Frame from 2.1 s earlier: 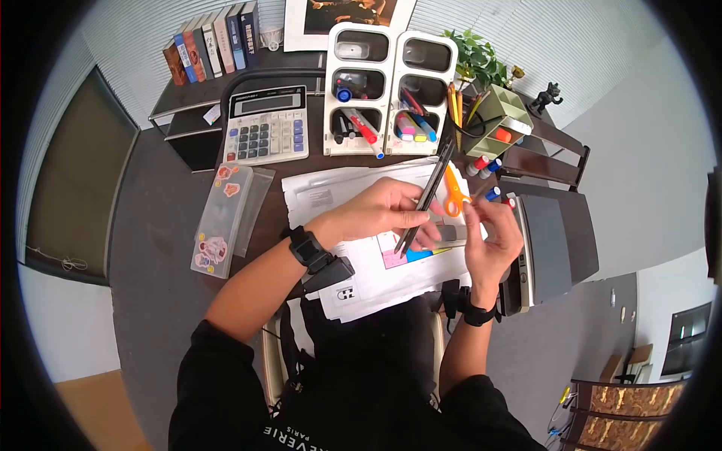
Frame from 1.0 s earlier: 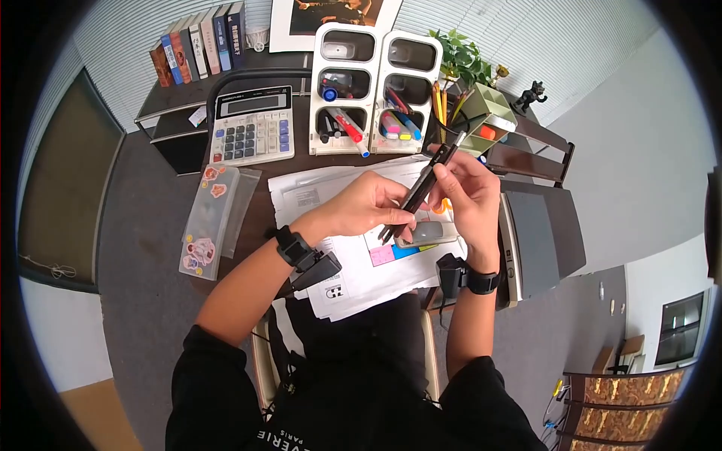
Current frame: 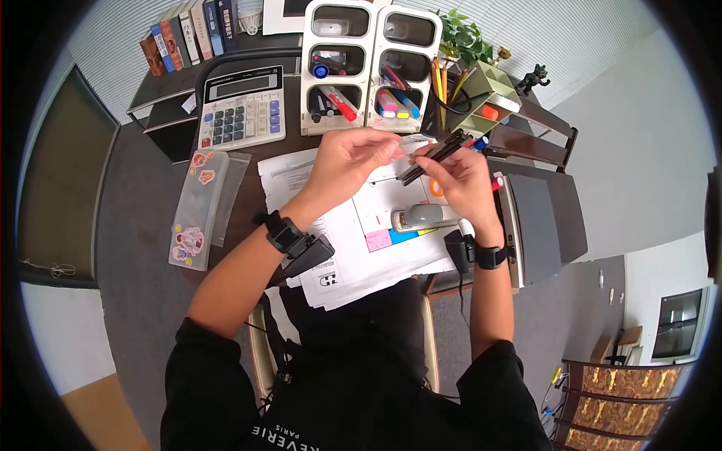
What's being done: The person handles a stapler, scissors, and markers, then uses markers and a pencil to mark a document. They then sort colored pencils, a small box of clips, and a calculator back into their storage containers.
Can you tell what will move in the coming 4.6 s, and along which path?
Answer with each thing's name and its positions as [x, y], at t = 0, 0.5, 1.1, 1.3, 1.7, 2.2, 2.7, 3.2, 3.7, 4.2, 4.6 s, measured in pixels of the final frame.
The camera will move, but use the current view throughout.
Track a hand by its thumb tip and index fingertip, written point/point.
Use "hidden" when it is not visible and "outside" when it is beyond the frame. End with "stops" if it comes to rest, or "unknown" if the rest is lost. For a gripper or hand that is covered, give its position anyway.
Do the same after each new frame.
bunch of pencils: [434, 158] [445, 152] [430, 157] [430, 159] [437, 155] [443, 153] [445, 156] [442, 154] [442, 154] [437, 154] [413, 153]
left hand: [392, 146]/[399, 140] [389, 155]/[394, 150] [376, 168]/[379, 166] [375, 169]/[378, 167] [375, 168]/[378, 167] [375, 168]/[378, 167] [381, 163]/[386, 160] [391, 160]/[394, 156] [393, 165]/[398, 157] [398, 170]/[406, 150] [403, 181]/[409, 184]
right hand: [424, 160]/[422, 153] [432, 155]/[428, 147] [412, 166]/[412, 158] [413, 168]/[413, 160] [423, 160]/[422, 154] [432, 155]/[431, 149] [428, 162]/[430, 155] [427, 160]/[428, 154] [430, 159]/[435, 159] [429, 154]/[430, 153] [401, 160]/[399, 157]

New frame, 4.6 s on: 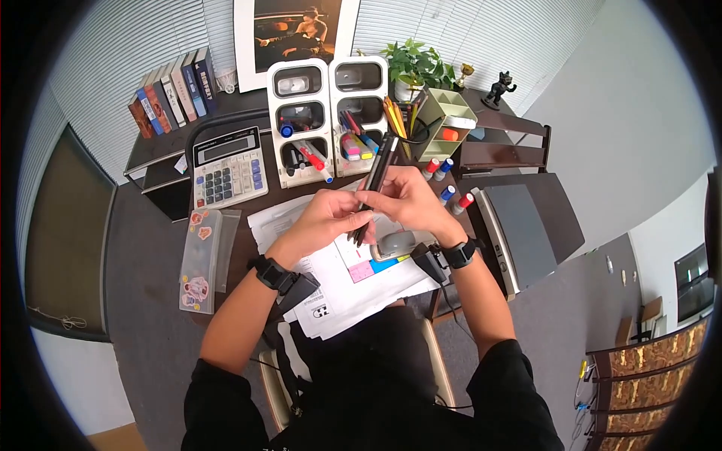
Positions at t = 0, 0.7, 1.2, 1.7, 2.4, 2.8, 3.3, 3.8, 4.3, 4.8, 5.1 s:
bunch of pencils: [373, 189] [352, 178] [354, 180] [354, 181] [355, 182] [353, 177] [361, 183] [376, 201] [377, 206] [370, 194] [372, 198]
yellow pencil: hidden hidden hidden [405, 119] [387, 151] [362, 176] [368, 186] [383, 206] [382, 210] [374, 197] [376, 198]
black pencil: hidden hidden hidden hidden hidden hidden hidden hidden hidden [424, 205] [383, 201]
left hand: [368, 216]/[375, 217] [362, 201]/[369, 196] [362, 202]/[370, 197] [362, 201]/[370, 197] [364, 202]/[374, 196] [362, 200]/[371, 191] [366, 207]/[374, 198] [375, 230]/[385, 222] [373, 230]/[381, 225] [371, 219]/[379, 213] [373, 218]/[382, 209]
right hand: [363, 197]/[362, 195] [400, 126]/[405, 115] [392, 118]/[401, 115] [397, 111]/[396, 110] [395, 220]/[396, 212] [365, 227]/[378, 214] [385, 190]/[398, 184] [376, 176]/[378, 176] [388, 158]/[392, 162] [445, 149]/[442, 154] [382, 173]/[389, 176]

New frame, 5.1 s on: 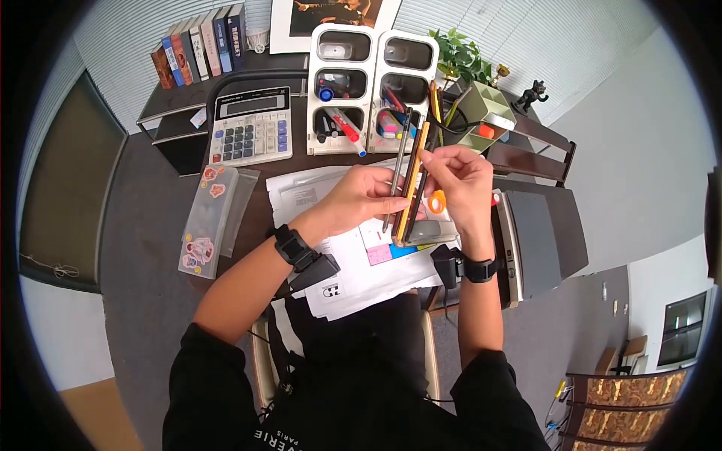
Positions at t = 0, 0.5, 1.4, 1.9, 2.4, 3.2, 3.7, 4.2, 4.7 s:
bunch of pencils: [410, 180] [405, 179] [405, 179] [407, 182] [408, 180] [393, 154] [394, 159] [407, 176] [404, 177]
dark brown pencil: hidden hidden hidden hidden hidden [448, 99] [415, 107] [410, 101] [410, 101]
yellow pencil: [413, 182] [409, 182] [408, 178] [410, 182] [412, 181] [393, 154] [396, 158] [410, 176] [405, 178]
gray pencil: [397, 170] [396, 170] [394, 172] [396, 174] [399, 173] [379, 150] [382, 154] [400, 170] hidden
left hand: [407, 202]/[417, 194] [406, 200]/[419, 191] [401, 191]/[420, 188] [406, 203]/[417, 196] [407, 207]/[412, 198] [396, 184]/[404, 175] [398, 184]/[406, 176] [409, 203]/[421, 193] [409, 198]/[421, 196]
right hand: [425, 156]/[431, 161] [416, 157]/[418, 152] [411, 148]/[416, 146] [412, 154]/[414, 154] [416, 149]/[421, 149] [456, 100]/[457, 88] [441, 133]/[441, 123] [411, 160]/[412, 157] [405, 165]/[409, 163]

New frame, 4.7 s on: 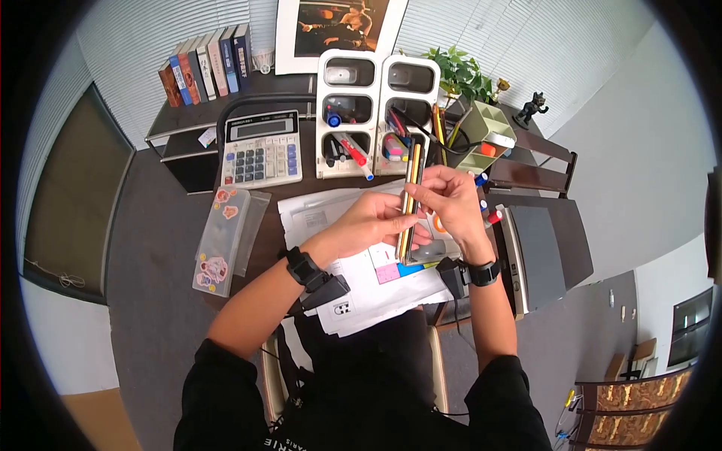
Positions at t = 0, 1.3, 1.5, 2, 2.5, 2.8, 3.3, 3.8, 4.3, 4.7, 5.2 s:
bunch of pencils: [410, 200] [376, 169] [393, 179] [412, 194] [431, 227] [438, 239] [433, 241] [429, 227] [426, 230] stops
yellow pencil: [411, 201] [375, 169] [393, 179] [408, 194] [428, 222] [433, 237] [431, 240] [427, 226] [422, 229] stops
blue pencil: hidden [412, 121] [442, 173] [420, 193] [437, 227] [443, 244] [441, 243] [437, 228] [428, 230] stops
black pencil: hidden hidden hidden hidden [433, 225] [440, 240] [545, 198] [449, 232] [433, 233] [431, 232] hidden
gray pencil: hidden hidden [384, 170] [402, 184] [420, 222] [429, 231] [426, 237] [423, 223] stops
left hand: [415, 219]/[426, 217] [385, 177]/[396, 173] [398, 192]/[411, 188] [414, 215]/[422, 209] [423, 246]/[428, 244] [424, 262]/[427, 262] [423, 266]/[428, 260] [423, 251]/[434, 247] [423, 247]/[428, 246] stops
right hand: [410, 188]/[414, 186] [433, 140]/[435, 132] [466, 229]/[474, 218] [413, 256]/[425, 242] [442, 233]/[443, 225] [441, 236]/[443, 237] [556, 198]/[548, 190] [455, 225]/[456, 222] [441, 223]/[440, 220] stops

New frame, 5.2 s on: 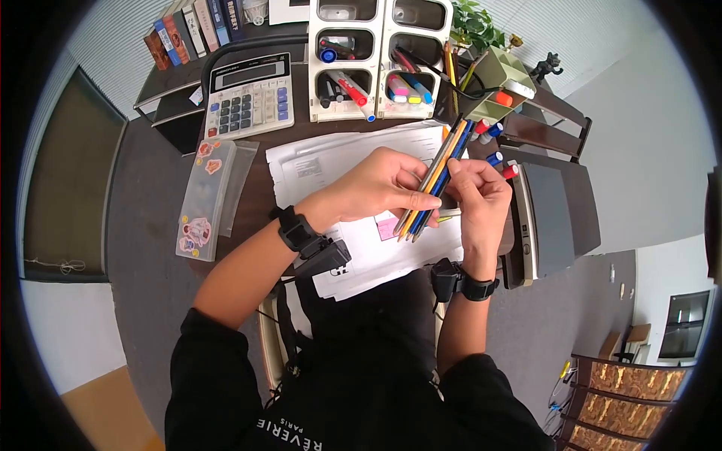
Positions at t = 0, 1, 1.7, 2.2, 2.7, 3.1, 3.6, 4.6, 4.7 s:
bunch of pencils: [434, 179] [442, 179] [446, 184] [443, 188] [446, 192] [446, 223] [447, 202] stops
yellow pencil: [432, 179] [439, 178] [444, 182] [440, 187] [442, 190] [444, 217] [441, 197] stops
blue pencil: [441, 179] [448, 180] [451, 185] [447, 190] [449, 193] [452, 222] [452, 201] [449, 206] [447, 205]
gray pencil: [428, 175] [434, 175] [438, 177] [435, 184] [438, 184] [561, 110] [481, 45] [411, 126] [407, 151]
left hand: [437, 202]/[437, 198] [435, 209]/[438, 203] [441, 214]/[438, 213] [438, 215]/[434, 216] [439, 219]/[431, 222] [432, 243]/[435, 237] [432, 230]/[437, 225] [428, 233]/[433, 228] [428, 234]/[430, 231]
right hand: [452, 167]/[452, 165] [446, 183]/[450, 166] [458, 166]/[483, 127] [456, 170]/[480, 132] [462, 160]/[481, 127] [579, 116]/[582, 111] [501, 38]/[511, 31] [452, 86]/[452, 77] [442, 115]/[442, 111]

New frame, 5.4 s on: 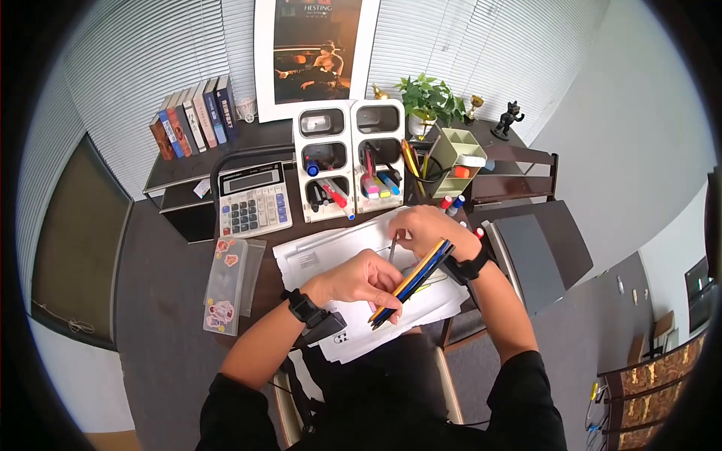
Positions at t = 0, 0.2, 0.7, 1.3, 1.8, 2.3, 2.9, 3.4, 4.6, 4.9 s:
bunch of pencils: [412, 283] [413, 289] [410, 285] [412, 279] [392, 233] [390, 232] [387, 227] stops
yellow pencil: [410, 281] [409, 286] [407, 282] [408, 274] [388, 234] [386, 232] [382, 227] stops
blue pencil: [414, 284] [415, 289] [413, 285] [414, 277] [394, 233] [393, 232] [389, 227] stops
gray pencil: [393, 248] [379, 229] [423, 190] [402, 150] hidden hidden hidden hidden hidden hidden
dark green pencil: hidden hidden hidden hidden hidden hidden hidden hidden [435, 175] [472, 179]
left hand: [396, 307]/[404, 302] [397, 312]/[405, 309] [395, 310]/[403, 307] [397, 303]/[403, 299] [393, 252]/[398, 249] [392, 250]/[396, 248] [390, 246]/[393, 244] [386, 241]/[391, 235] stops
right hand: [405, 240]/[400, 235] [414, 220]/[414, 215] [451, 195]/[457, 192] [416, 157]/[425, 155] [427, 169]/[429, 170] [460, 156]/[461, 162] [466, 159]/[470, 161] [455, 158]/[461, 161] [446, 175]/[447, 169] [486, 199]/[490, 189]

